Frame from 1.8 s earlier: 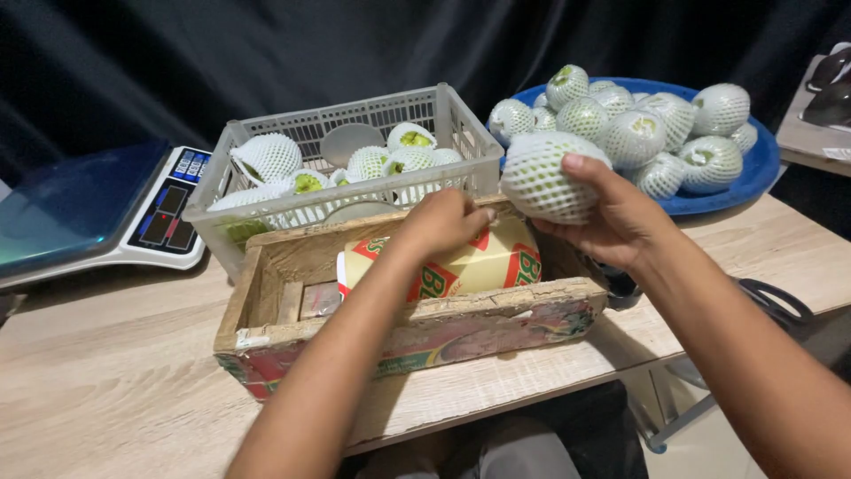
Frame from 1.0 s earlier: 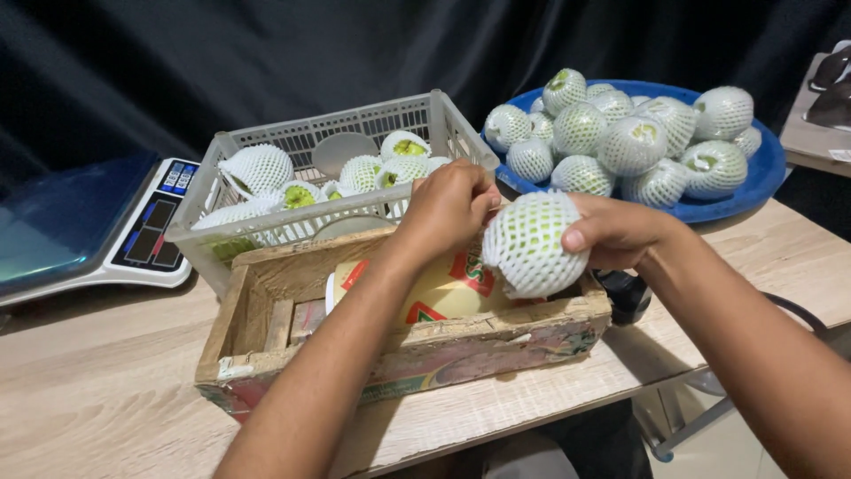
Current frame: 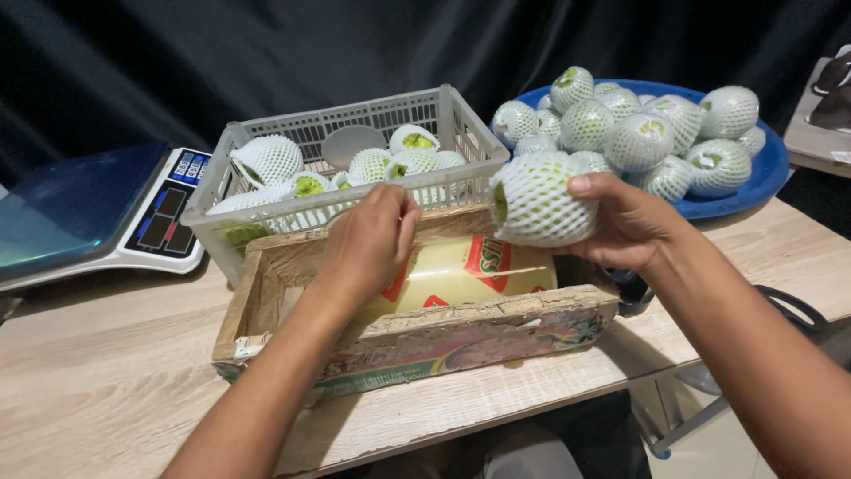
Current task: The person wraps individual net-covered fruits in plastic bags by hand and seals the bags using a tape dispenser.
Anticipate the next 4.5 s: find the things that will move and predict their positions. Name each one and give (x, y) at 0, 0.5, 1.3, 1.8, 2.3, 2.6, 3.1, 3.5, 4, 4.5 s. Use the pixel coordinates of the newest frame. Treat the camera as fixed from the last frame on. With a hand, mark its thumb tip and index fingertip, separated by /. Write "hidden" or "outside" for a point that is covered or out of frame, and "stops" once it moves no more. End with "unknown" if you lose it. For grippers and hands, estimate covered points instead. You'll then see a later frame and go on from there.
green fruit in white foam net: (543, 200) (546, 185) (594, 109) (552, 219) (478, 265) (482, 254) (491, 245) (509, 234) (472, 269) (458, 257)
yellow Bliss cling film roll: (449, 277) (452, 273) (449, 283) (452, 286) (418, 291) (411, 290) (420, 293) (420, 293) (420, 293) (411, 293)
left hand: (418, 222)/(409, 220) (391, 226)/(389, 226) (527, 178)/(508, 135) (499, 122)/(495, 143) (493, 123)/(498, 141) (499, 134)/(500, 153) (502, 134)/(503, 156) (506, 139)/(505, 159) (494, 126)/(496, 144) (519, 115)/(497, 150)
right hand: (570, 179)/(521, 173) (574, 165)/(526, 162) (660, 83)/(554, 71) (590, 194)/(525, 179) (507, 236)/(462, 242) (501, 240)/(472, 244) (533, 213)/(477, 237) (524, 234)/(499, 233) (493, 247)/(459, 249) (480, 227)/(457, 237)

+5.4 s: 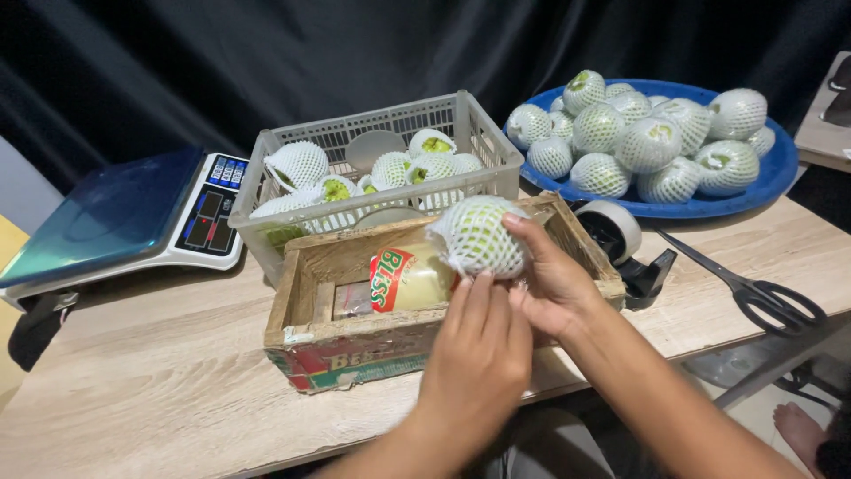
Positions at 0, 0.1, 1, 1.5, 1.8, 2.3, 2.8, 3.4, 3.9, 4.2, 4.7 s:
green fruit in white foam net: (481, 238) (485, 229) (485, 214) (473, 211) (483, 215) (492, 230) (494, 220) (492, 223) (473, 224) (465, 225) (463, 227)
black-handled scissors: (739, 285) (739, 285) (739, 285) (739, 285) (739, 285) (739, 285) (739, 285) (739, 285) (744, 297) (756, 301) outside
left hand: (521, 317)/(518, 302) (523, 362)/(522, 348) (492, 219)/(474, 216) (488, 231)/(455, 207) (497, 261)/(450, 195) (504, 287)/(468, 192) (471, 248)/(477, 274) (497, 199)/(481, 227) (473, 214)/(466, 211) (465, 216)/(456, 216) (456, 220)/(456, 218)
right hand: (498, 210)/(477, 223) (506, 208)/(485, 223) (490, 222)/(491, 186) (549, 213)/(535, 216) (525, 209)/(493, 244) (507, 205)/(483, 245) (504, 216)/(490, 217) (492, 237)/(492, 216) (764, 304)/(789, 302) (770, 318)/(795, 330) (835, 337)/(826, 302)

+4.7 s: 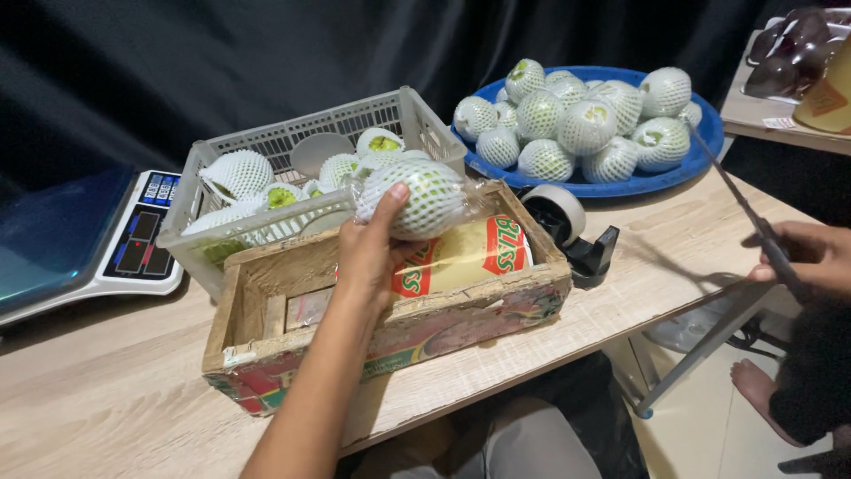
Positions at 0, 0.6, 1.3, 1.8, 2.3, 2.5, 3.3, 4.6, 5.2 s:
green fruit in white foam net: (412, 200) (418, 199) (412, 196) (405, 191) (407, 191) (408, 187) (390, 196) (354, 104) (380, 96)
black-handled scissors: (763, 229) (589, 200) (539, 189) (541, 184) (481, 194) (328, 249) (732, 231) (589, 193) (589, 193)
left hand: (403, 191)/(407, 195) (407, 194)/(408, 188) (394, 194)/(386, 179) (386, 191)/(401, 189) (389, 186)/(397, 193) (384, 180)/(396, 186) (373, 200)/(375, 182) (379, 119)/(337, 106) (332, 102)/(338, 112)
right hand: (754, 275)/(745, 245) (613, 237)/(609, 213) (569, 213)/(566, 207) (576, 219)/(578, 201) (498, 220)/(495, 190) (461, 220)/(464, 187) (751, 244)/(764, 242) (387, 72)/(367, 134) (378, 85)/(374, 80)

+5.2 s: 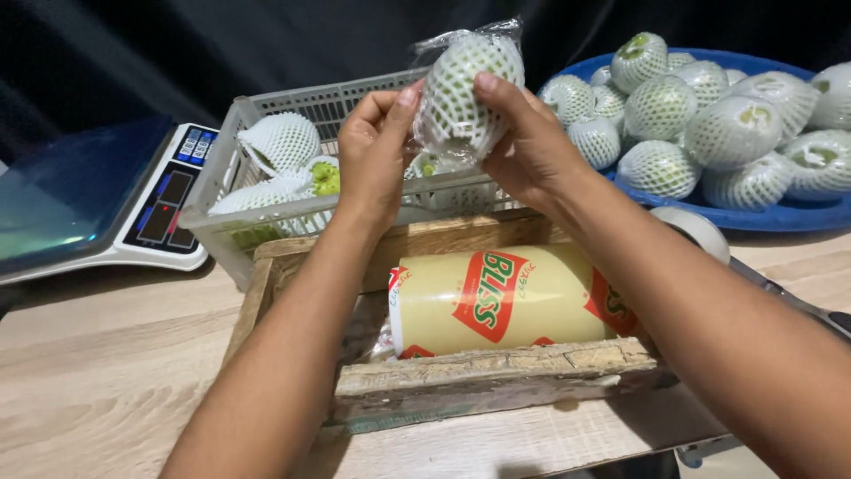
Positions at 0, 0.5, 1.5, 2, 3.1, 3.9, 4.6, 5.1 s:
green fruit in white foam net: (469, 93) (461, 120) (480, 122) (478, 125) (480, 130) (483, 123) (473, 125) (460, 142)
left hand: (411, 94)/(415, 105) (408, 85)/(412, 108) (428, 97)/(421, 98) (425, 87)/(428, 76) (430, 121)/(434, 110) (384, 93)/(417, 69) (421, 85)/(426, 89) (407, 64)/(417, 65)
right hand: (478, 84)/(462, 70) (471, 162)/(454, 83) (505, 111)/(448, 101) (502, 127)/(453, 101) (504, 126)/(458, 116) (514, 113)/(463, 121) (497, 116)/(457, 125) (473, 128)/(438, 99)

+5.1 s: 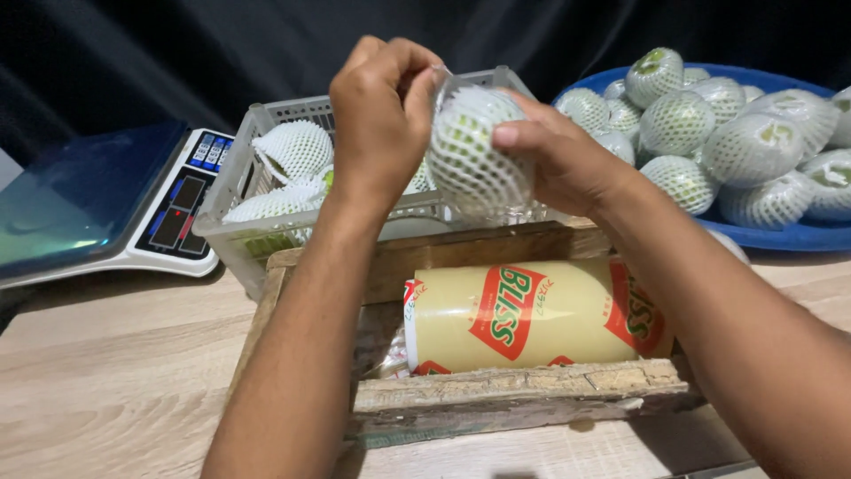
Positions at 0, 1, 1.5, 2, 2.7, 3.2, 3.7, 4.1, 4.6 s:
green fruit in white foam net: (480, 150) (465, 125) (474, 160) (455, 155) (454, 183) (478, 179) (455, 175) (469, 132) (474, 131)
left hand: (430, 73)/(440, 74) (416, 55)/(423, 50) (447, 59)/(449, 52) (442, 66)/(446, 52) (461, 80)/(460, 65) (469, 91)/(468, 73) (456, 98)/(458, 81) (449, 103)/(416, 108) (438, 116)/(450, 102)
right hand: (496, 137)/(457, 108) (442, 168)/(473, 91) (510, 85)/(429, 118) (490, 101)/(466, 121) (499, 139)/(436, 142) (505, 104)/(465, 127) (481, 176)/(459, 124) (444, 175)/(476, 89) (448, 176)/(475, 85)

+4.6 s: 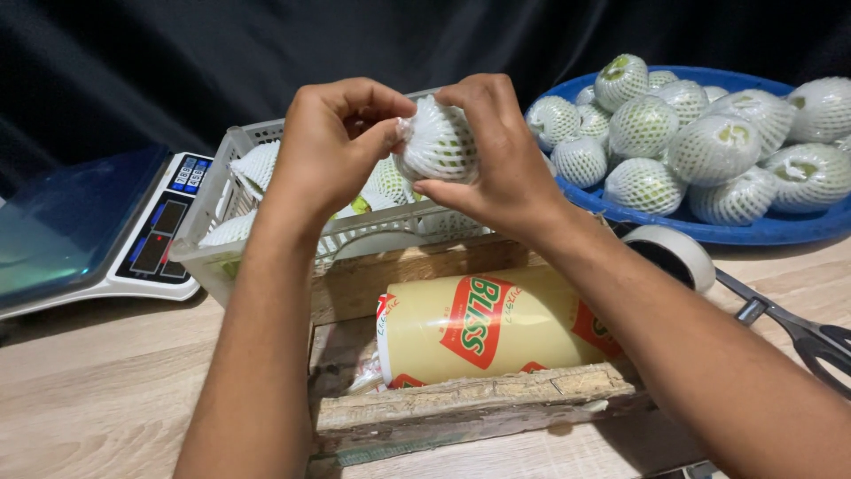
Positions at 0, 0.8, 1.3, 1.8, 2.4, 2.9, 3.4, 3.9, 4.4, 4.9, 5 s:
green fruit in white foam net: (440, 141) (414, 150) (427, 110) (665, 184) (625, 171) (635, 179) (637, 182) (638, 178) (649, 172) (528, 201) (525, 197)
black tape dispenser with clear tape: (673, 263) (673, 263) (673, 263) (681, 324) (680, 323) (676, 318) (671, 315) (671, 315) (712, 313) (733, 306) (733, 306)
left hand: (405, 128)/(415, 115) (375, 149)/(405, 156) (385, 137)/(411, 108) (686, 233)/(620, 175) (676, 182)/(570, 174) (681, 188)/(577, 171) (680, 191)/(574, 174) (689, 189)/(580, 171) (692, 192)/(593, 96) (549, 222)/(507, 155) (549, 216)/(507, 150)
right hand: (419, 186)/(437, 97) (400, 197)/(405, 108) (710, 321)/(697, 220) (654, 321)/(698, 277) (661, 271)/(669, 288) (666, 276)/(657, 286) (695, 340)/(677, 347) (697, 362)/(685, 378) (773, 346)/(769, 239) (558, 254)/(567, 156) (558, 255)/(565, 159)

